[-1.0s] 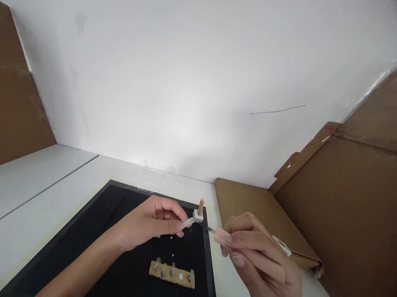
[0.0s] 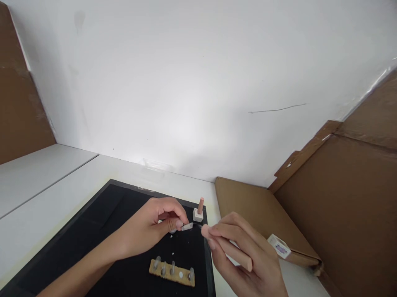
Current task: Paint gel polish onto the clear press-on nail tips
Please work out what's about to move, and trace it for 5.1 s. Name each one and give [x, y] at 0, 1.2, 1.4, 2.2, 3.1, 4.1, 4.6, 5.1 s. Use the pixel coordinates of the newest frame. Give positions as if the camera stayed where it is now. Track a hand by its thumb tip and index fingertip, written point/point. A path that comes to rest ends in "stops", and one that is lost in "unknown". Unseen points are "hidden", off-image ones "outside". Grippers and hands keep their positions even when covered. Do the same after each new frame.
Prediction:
pink-handled gel polish brush: [223, 244] [218, 246] [225, 238] [221, 242] [228, 246] [234, 250] [231, 251] [221, 254]
left hand: [182, 220]/[186, 228] [180, 216]/[186, 230] [179, 217]/[186, 229] [191, 223]/[190, 227] [190, 225]/[189, 227] [189, 224]/[188, 227] stops
right hand: [216, 235]/[208, 236] [210, 238]/[204, 239] [217, 229]/[209, 231] [211, 232]/[206, 234] [216, 232]/[212, 239] [222, 236]/[219, 243] [218, 239]/[213, 245] [212, 245]/[206, 246]

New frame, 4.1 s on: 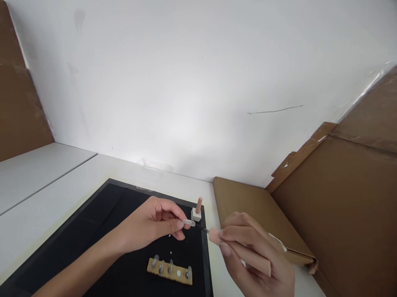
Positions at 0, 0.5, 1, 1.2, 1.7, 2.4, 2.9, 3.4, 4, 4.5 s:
pink-handled gel polish brush: [234, 248] [231, 249] [222, 252] [228, 244] [229, 238] [219, 246] [225, 236] [227, 231] [210, 218] [204, 229]
clear press-on nail tip: [190, 223] [189, 225] [190, 224] [189, 225] [186, 226] [187, 225] [186, 226] [185, 214] [180, 210] [181, 211]
left hand: [189, 223]/[188, 226] [189, 222]/[189, 227] [190, 220]/[189, 227] [188, 220]/[188, 227] [183, 219]/[186, 226] [182, 215]/[186, 226] [182, 216]/[186, 225] [181, 211]/[184, 215] [181, 213]/[177, 211] [183, 218]/[178, 215]
right hand: [222, 235]/[219, 241] [218, 237]/[214, 243] [212, 243]/[207, 245] [219, 232]/[212, 238] [218, 228]/[213, 235] [211, 239]/[206, 240] [216, 228]/[208, 229] [216, 223]/[212, 221] [201, 216]/[198, 210] [199, 225]/[189, 226]

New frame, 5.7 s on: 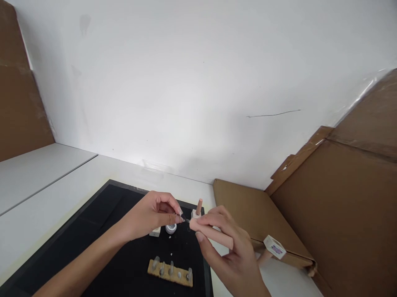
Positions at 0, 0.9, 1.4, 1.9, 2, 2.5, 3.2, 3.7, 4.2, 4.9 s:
pink-handled gel polish brush: [208, 232] [205, 238] [197, 257] [197, 259] [198, 260] [187, 272] [187, 273] [186, 277] [183, 279] [183, 282]
clear press-on nail tip: [181, 216] [166, 250] [176, 279] [179, 293] [180, 295] outside outside outside outside outside
clear press-on nail tip: [189, 273] [189, 273] [189, 273] [189, 273] [188, 279] outside outside stops
cardboard strip holding nail tips: [171, 273] [171, 273] [171, 273] [170, 276] [170, 276] [164, 286] [164, 287] [161, 292] [159, 293] [157, 296]
left hand: [183, 219]/[180, 217] [171, 237]/[168, 236] [166, 268]/[160, 271] [166, 292]/outside [166, 296]/outside outside outside outside outside outside
right hand: [203, 228]/[196, 225] [198, 237]/[192, 231] [189, 255]/[185, 254] [192, 256]/[187, 257] [191, 257]/[186, 259] [182, 270]/[176, 277] [181, 272]/[175, 279] [178, 276]/[173, 281] [176, 279]/[172, 284] [174, 282]/[170, 286]

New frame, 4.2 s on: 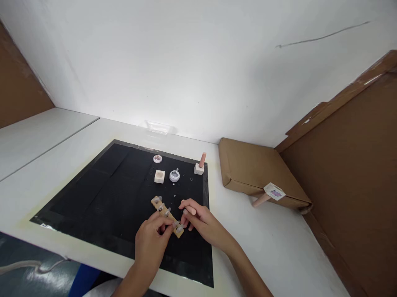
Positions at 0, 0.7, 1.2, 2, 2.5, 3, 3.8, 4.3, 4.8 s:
pink-handled gel polish brush: [189, 209] [189, 210] [188, 211] [187, 211] [188, 210] [190, 211] [192, 208] [199, 206] [218, 179]
clear press-on nail tip: [175, 224] [176, 221] [176, 222] [176, 214] stops
clear press-on nail tip: [180, 229] [180, 229] [180, 229] [180, 229] [180, 229] [180, 229] [184, 222] [182, 232] [169, 154]
left hand: [171, 222]/[174, 229] [170, 221]/[173, 226] [168, 223]/[172, 227] [164, 234]/[173, 230] [164, 235]/[176, 230] [174, 232]/[179, 222] [176, 229]/[184, 223] [176, 234]/[186, 233] [174, 161]/[174, 165]
right hand: [183, 208]/[179, 211] [181, 210]/[177, 213] [181, 210]/[177, 213] [180, 211]/[175, 213] [180, 210]/[177, 212] [182, 211]/[178, 212] [183, 207]/[180, 208] [190, 204]/[186, 205] [220, 179]/[202, 175]

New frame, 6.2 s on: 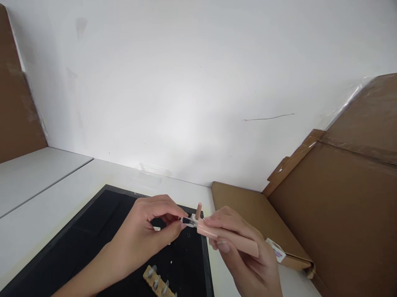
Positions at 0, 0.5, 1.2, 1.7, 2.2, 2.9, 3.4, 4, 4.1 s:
pink-handled gel polish brush: [223, 236] [243, 233] [216, 232] [212, 226] [209, 228] [210, 228] [216, 224] stops
clear press-on nail tip: [188, 222] [191, 222] [190, 220] [189, 215] [186, 211] [186, 211] [187, 214] [190, 218] [188, 220]
left hand: [183, 220]/[190, 225] [185, 222]/[191, 227] [183, 219]/[187, 224] [180, 213]/[184, 219] [174, 211]/[183, 210] [173, 210]/[182, 210] [177, 210]/[186, 214] [178, 214]/[190, 214] [178, 213]/[190, 216]
right hand: [213, 234]/[203, 226] [237, 231]/[225, 210] [216, 238]/[198, 230] [212, 236]/[196, 229] [207, 234]/[193, 225] [209, 235]/[197, 225] [214, 214]/[207, 220] [212, 217]/[206, 225] [212, 213]/[204, 225]

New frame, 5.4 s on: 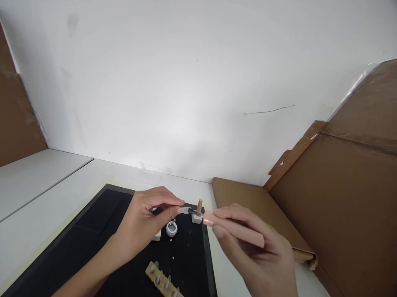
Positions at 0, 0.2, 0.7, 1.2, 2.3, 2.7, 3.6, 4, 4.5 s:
pink-handled gel polish brush: [229, 228] [222, 223] [219, 222] [214, 220] [212, 226] [213, 231] [225, 240] [234, 245] [233, 250]
clear press-on nail tip: [184, 210] [184, 209] [187, 210] [187, 217] [186, 225] [187, 228] [189, 219] [188, 218] [188, 215]
left hand: [179, 205]/[187, 207] [180, 207]/[187, 208] [184, 213]/[185, 215] [186, 220]/[183, 226] [190, 239]/[186, 238] [190, 241]/[187, 243] [184, 216]/[191, 220] [182, 214]/[190, 219] [181, 213]/[189, 220]
right hand: [213, 219]/[211, 217] [210, 217]/[206, 218] [207, 222]/[205, 217] [211, 222]/[203, 216] [211, 224]/[204, 243] [215, 229]/[203, 250] [213, 230]/[207, 227] [218, 233]/[210, 229] [219, 235]/[211, 234]

